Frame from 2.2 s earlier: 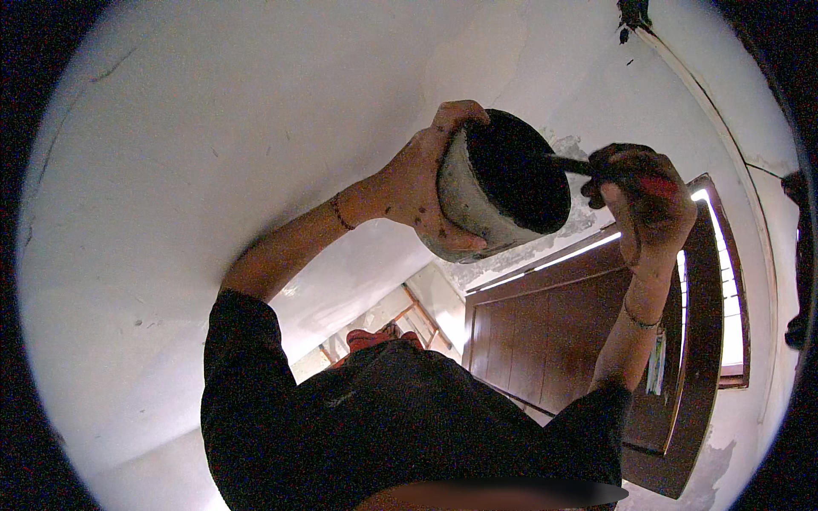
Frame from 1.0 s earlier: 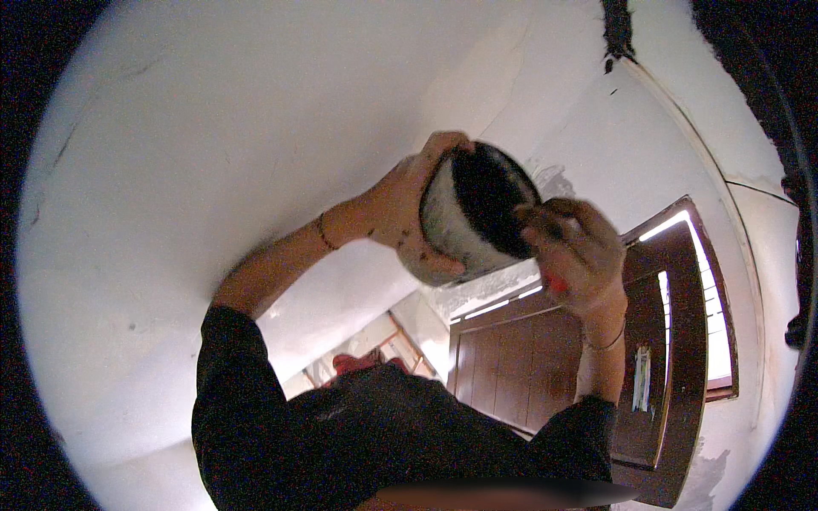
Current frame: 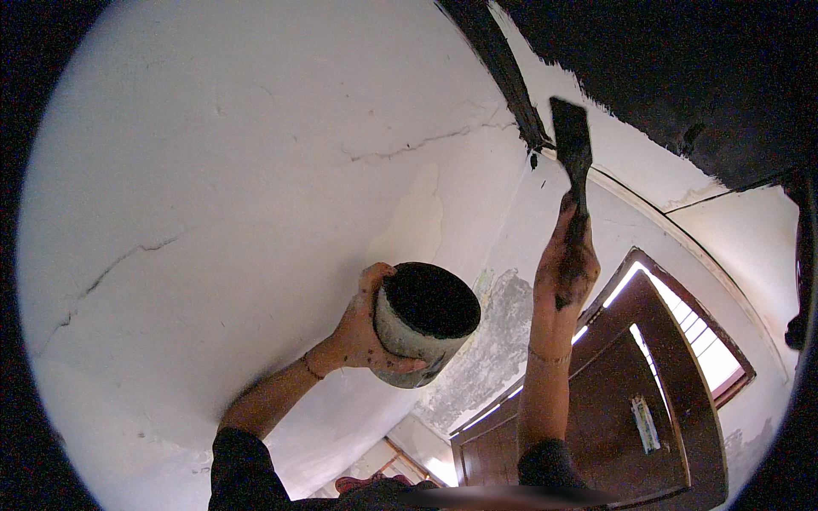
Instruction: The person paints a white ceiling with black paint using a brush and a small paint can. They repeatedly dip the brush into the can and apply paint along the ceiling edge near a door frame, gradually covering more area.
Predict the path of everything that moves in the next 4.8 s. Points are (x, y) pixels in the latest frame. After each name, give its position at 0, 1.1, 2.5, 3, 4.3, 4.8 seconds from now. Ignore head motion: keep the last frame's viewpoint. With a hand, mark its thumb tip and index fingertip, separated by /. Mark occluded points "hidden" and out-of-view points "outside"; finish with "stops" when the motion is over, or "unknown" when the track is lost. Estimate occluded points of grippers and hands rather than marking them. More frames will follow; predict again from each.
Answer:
small paint can: (424, 322) (411, 312) (408, 314) (406, 313) hidden hidden
paintbrush with red-tipped handle: (576, 166) (526, 107) (528, 108) (527, 117) (540, 153) (517, 107)
left hand: (420, 363)/(395, 268) (404, 369)/(363, 248) (399, 371)/(361, 245) (396, 371)/(362, 244) unknown
right hand: (585, 223)/(576, 203) (519, 132)/(527, 135) (509, 132)/(513, 135) (508, 136)/(508, 143) (530, 154)/(524, 160) (507, 145)/(508, 146)

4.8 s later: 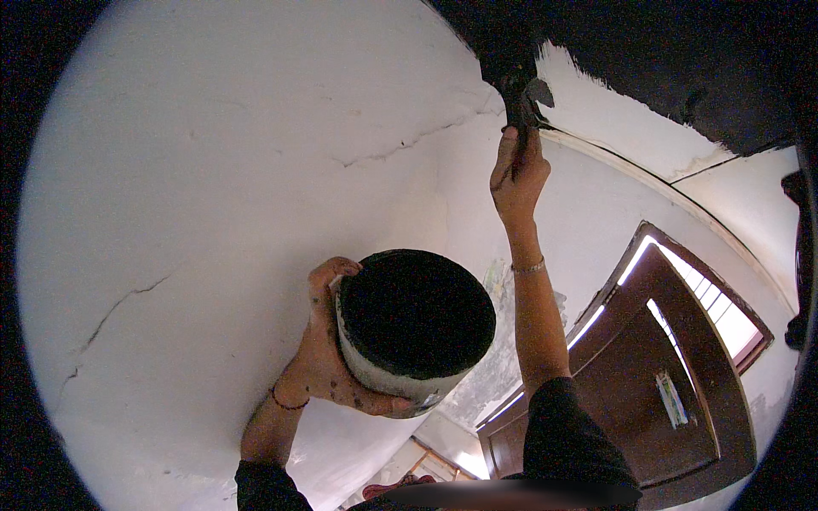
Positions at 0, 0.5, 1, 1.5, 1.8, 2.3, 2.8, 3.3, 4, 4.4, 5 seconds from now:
small paint can: hidden (423, 326) (410, 333) (420, 328) (420, 331) (424, 330) (428, 330) (413, 345) (407, 342) (422, 340) (419, 343)
paintbrush with red-tipped handle: (513, 89) (548, 149) (504, 80) (540, 131) (528, 107) (535, 102) (539, 135) (504, 72) (545, 132) (542, 130) (489, 81)
right hand: (507, 131)/(508, 132) (538, 154)/(532, 167) (501, 118)/(504, 121) (530, 159)/(536, 168) (527, 131)/(537, 136) (535, 123)/(549, 126) (538, 162)/(539, 176) (487, 93)/(484, 112) (539, 155)/(539, 167) (540, 138)/(533, 149) (483, 107)/(488, 113)

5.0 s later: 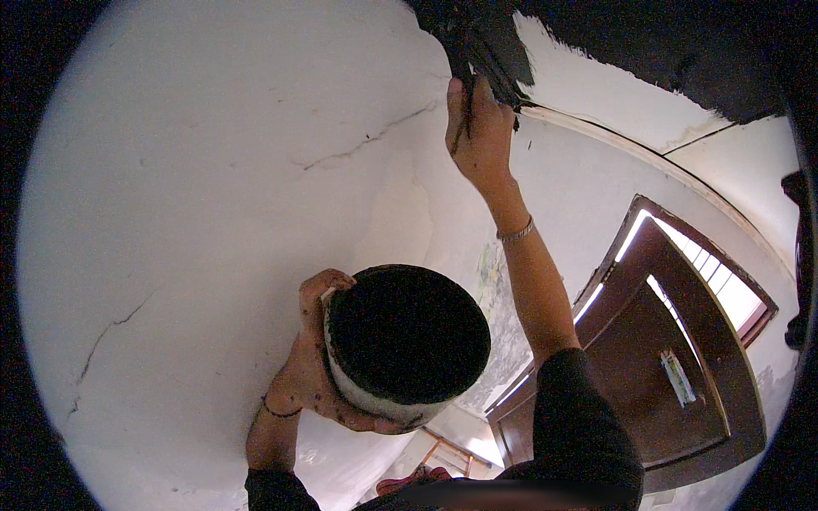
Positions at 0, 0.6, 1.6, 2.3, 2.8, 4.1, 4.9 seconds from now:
small paint can: (406, 346) (431, 312) (435, 325) (432, 313) (432, 313) (427, 316) (416, 313)
paintbrush with red-tipped handle: (460, 57) (531, 192) (440, 308) (474, 293) (508, 277) (546, 189) (531, 111)
left hand: (369, 367)/(325, 274) (429, 375)/(386, 274) (435, 370)/(419, 299) (432, 366)/(402, 288) (432, 363)/(400, 285) (427, 367)/(392, 290) (413, 375)/(389, 283)
right hand: (456, 86)/(463, 92) (544, 213)/(542, 227) (451, 313)/(448, 301) (496, 292)/(510, 282) (533, 273)/(548, 277) (567, 216)/(553, 227) (530, 114)/(524, 119)

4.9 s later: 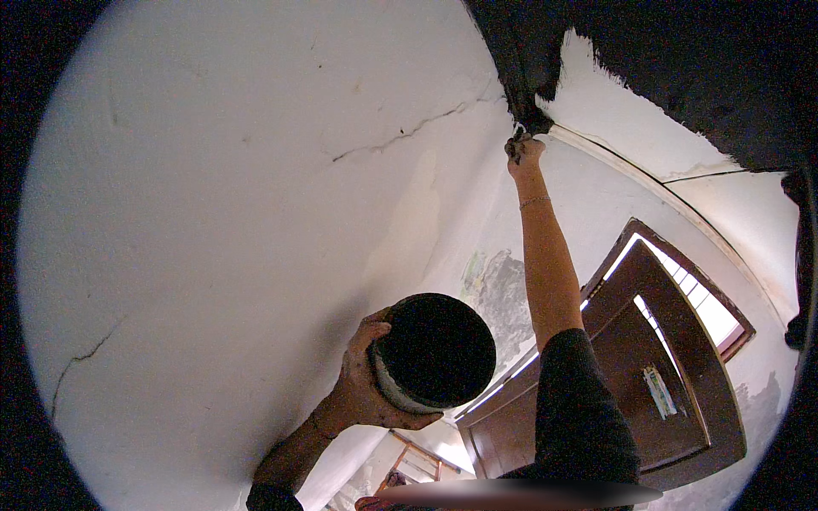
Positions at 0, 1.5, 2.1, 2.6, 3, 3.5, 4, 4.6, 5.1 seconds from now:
paintbrush with red-tipped handle: (533, 125) (530, 126) (534, 120) (538, 125) (533, 136) (551, 148) (562, 87) (559, 135) (576, 97)
right hand: (531, 128)/(526, 133) (524, 136)/(519, 141) (523, 125)/(531, 127) (525, 133)/(532, 139) (523, 147)/(530, 150) (548, 163)/(551, 165) (559, 112)/(565, 115) (556, 152)/(547, 166) (570, 113)/(558, 132)

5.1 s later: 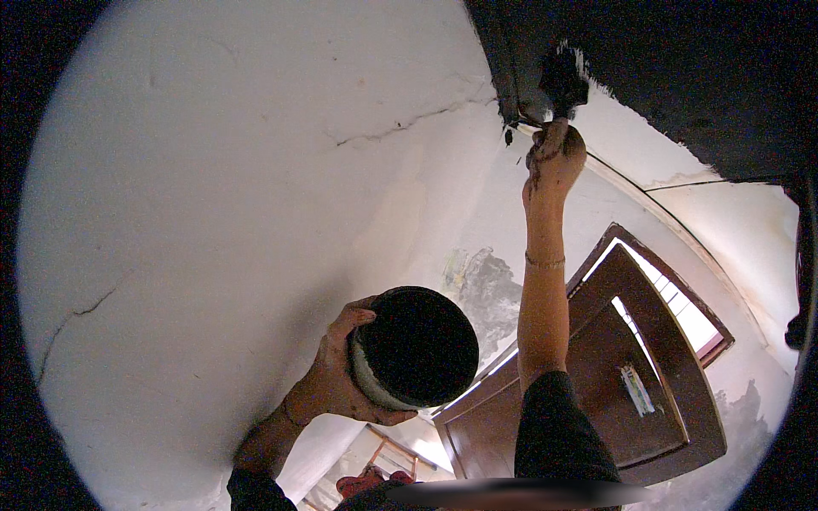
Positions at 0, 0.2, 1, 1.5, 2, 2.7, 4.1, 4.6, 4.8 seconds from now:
paintbrush with red-tipped handle: (564, 102) (570, 108) (541, 100) (549, 129) (554, 134) (573, 94) (536, 55) (551, 161) (550, 193)
right hand: (557, 117)/(544, 135) (552, 132)/(546, 141) (538, 128)/(530, 141) (545, 158)/(540, 171) (540, 155)/(530, 166) (576, 107)/(566, 104) (519, 80)/(514, 89) (544, 169)/(538, 184) (552, 216)/(547, 232)

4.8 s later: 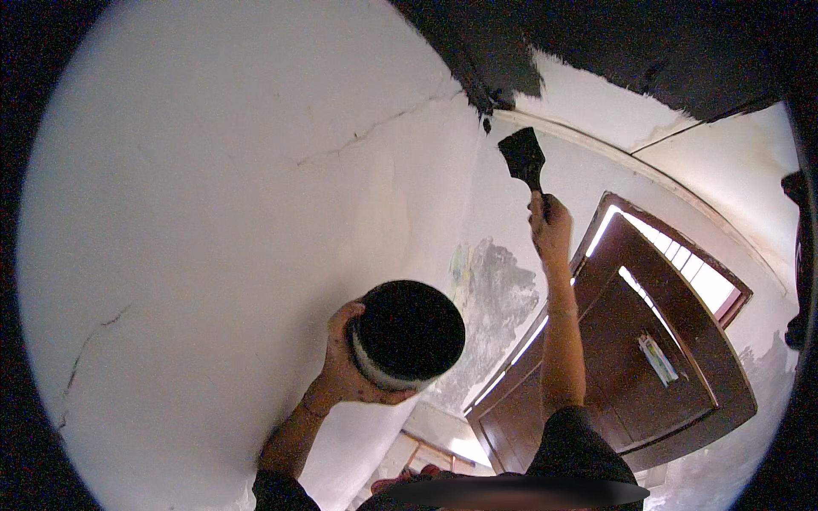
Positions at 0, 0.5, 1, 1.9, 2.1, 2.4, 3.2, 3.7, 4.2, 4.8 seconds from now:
paintbrush with red-tipped handle: (529, 171) (464, 322) (423, 317) (487, 258) (488, 247) (500, 239) (508, 236) (506, 242) (505, 264) (474, 310)
left hand: (411, 390)/(378, 305) (419, 377)/(383, 310) (420, 381)/(395, 313) (414, 379)/(378, 304) (414, 380)/(377, 306) (414, 379)/(379, 306) (416, 380)/(381, 304) (416, 380)/(382, 303) (416, 381)/(389, 307) (417, 381)/(391, 313)
right hand: (534, 194)/(534, 211) (505, 323)/(508, 298) (426, 318)/(430, 296) (523, 237)/(544, 211) (529, 224)/(549, 200) (543, 214)/(562, 193) (556, 215)/(573, 190) (545, 220)/(570, 203) (545, 246)/(570, 227) (499, 293)/(523, 277)

